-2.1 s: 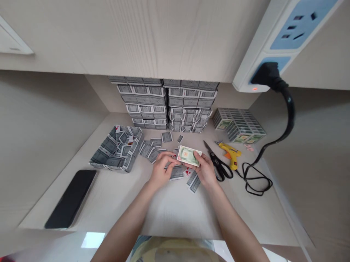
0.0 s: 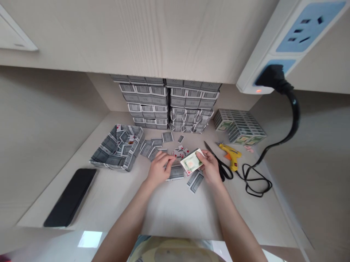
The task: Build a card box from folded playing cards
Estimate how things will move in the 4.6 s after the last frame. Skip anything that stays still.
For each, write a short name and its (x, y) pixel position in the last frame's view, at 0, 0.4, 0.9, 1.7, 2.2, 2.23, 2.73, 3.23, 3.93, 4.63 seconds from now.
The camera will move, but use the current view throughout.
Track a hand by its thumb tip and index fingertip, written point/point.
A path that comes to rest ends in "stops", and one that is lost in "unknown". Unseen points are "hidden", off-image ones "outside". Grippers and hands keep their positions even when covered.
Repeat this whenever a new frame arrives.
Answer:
green playing card box: (192, 162) (198, 158) (190, 159) (191, 163) (191, 163) (191, 163) (191, 165) (185, 167) (181, 162) (181, 164)
left hand: (173, 161)/(176, 162) (170, 158)/(171, 160) (178, 162)/(178, 162) (186, 168)/(184, 177) (187, 169)/(188, 177) (187, 169)/(188, 177) (189, 173)/(190, 175) (184, 171)/(181, 163) (178, 164)/(178, 160) (178, 163)/(177, 163)
right hand: (198, 154)/(200, 153) (205, 151)/(206, 154) (198, 154)/(198, 155) (197, 154)/(195, 154) (198, 154)/(195, 148) (198, 154)/(195, 148) (196, 154)/(191, 156) (190, 157)/(183, 162) (185, 164)/(183, 162) (184, 165)/(181, 161)

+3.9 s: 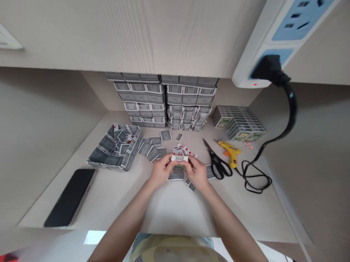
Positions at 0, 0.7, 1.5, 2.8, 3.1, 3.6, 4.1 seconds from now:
green playing card box: (179, 161) (179, 162) (177, 160) (182, 152) (180, 153) (185, 159) (189, 159)
left hand: (176, 162)/(177, 159) (177, 162)/(175, 161) (170, 153)/(175, 153) (173, 154)/(176, 156) (175, 158)/(177, 152) (179, 163)/(181, 161) (178, 158)/(184, 157)
right hand: (183, 162)/(182, 160) (182, 164)/(179, 159) (186, 159)/(180, 155) (182, 166)/(179, 161) (181, 169)/(189, 152) (192, 168)/(193, 145) (197, 167)/(195, 147)

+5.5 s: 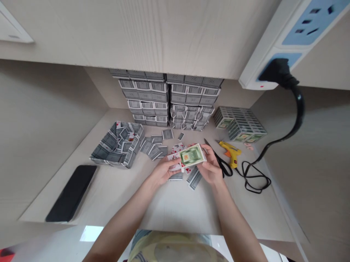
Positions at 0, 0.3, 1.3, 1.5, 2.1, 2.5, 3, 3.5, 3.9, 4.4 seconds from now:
green playing card box: (192, 156) (204, 151) (208, 149) (202, 152) (203, 154) (216, 148) (212, 150) (207, 148) stops
deck of cards with red and white top card: (175, 162) (179, 159) (174, 157) (176, 164) (176, 165) (175, 162) (170, 156) (176, 155) (179, 156) (180, 153)
left hand: (182, 160)/(183, 154) (180, 160)/(181, 154) (171, 155)/(173, 149) (176, 159)/(177, 155) (177, 164)/(176, 155) (175, 160)/(174, 152) (163, 155)/(167, 145) (176, 159)/(170, 147) (178, 162)/(179, 150) (175, 157)/(178, 149)
right hand: (204, 163)/(202, 147) (217, 157)/(216, 144) (224, 149)/(217, 143) (216, 154)/(212, 143) (218, 157)/(214, 145) (230, 149)/(222, 143) (227, 148)/(220, 144) (223, 148)/(218, 144) stops

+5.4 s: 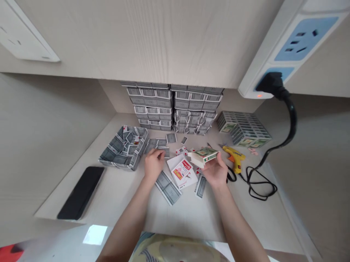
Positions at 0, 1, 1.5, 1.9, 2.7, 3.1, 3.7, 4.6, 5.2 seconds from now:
green playing card box: (203, 156) (195, 158) (191, 160) (188, 163) (183, 166) (183, 160) (186, 158) (189, 156) (182, 159)
left hand: (163, 154)/(165, 152) (184, 168)/(183, 167) (180, 165)/(178, 167) (180, 169)/(184, 159) (179, 171)/(181, 163) (176, 163)/(172, 156) (174, 158)/(176, 157) (179, 166)/(180, 158) (176, 165)/(178, 148)
right hand: (218, 153)/(212, 149) (207, 155)/(203, 151) (201, 157)/(200, 154) (196, 159)/(196, 157) (189, 166)/(191, 160) (190, 165)/(194, 157) (192, 162)/(196, 156) (198, 157)/(196, 157) (184, 174)/(186, 158)

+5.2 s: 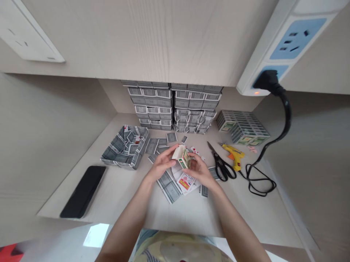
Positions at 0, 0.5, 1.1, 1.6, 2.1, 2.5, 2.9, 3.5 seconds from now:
green playing card box: (183, 156) (184, 161) (187, 163) (188, 161) (186, 162) (187, 161) (186, 158) (171, 140)
left hand: (177, 162)/(178, 146) (178, 164)/(180, 151) (177, 169)/(180, 153) (179, 159)/(179, 151) (179, 157)/(181, 155) (179, 158)/(181, 153) (180, 158)/(179, 149) (162, 142)/(158, 134)
right hand: (185, 171)/(186, 155) (185, 173)/(186, 155) (189, 173)/(187, 155) (191, 169)/(188, 153) (190, 170)/(186, 153) (190, 169)/(187, 153) (187, 165)/(189, 150) (194, 161)/(193, 152)

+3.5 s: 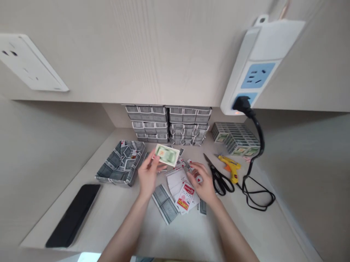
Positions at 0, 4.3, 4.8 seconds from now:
right hand: (191, 175)/(189, 166) (188, 178)/(184, 177) (188, 177)/(184, 177)

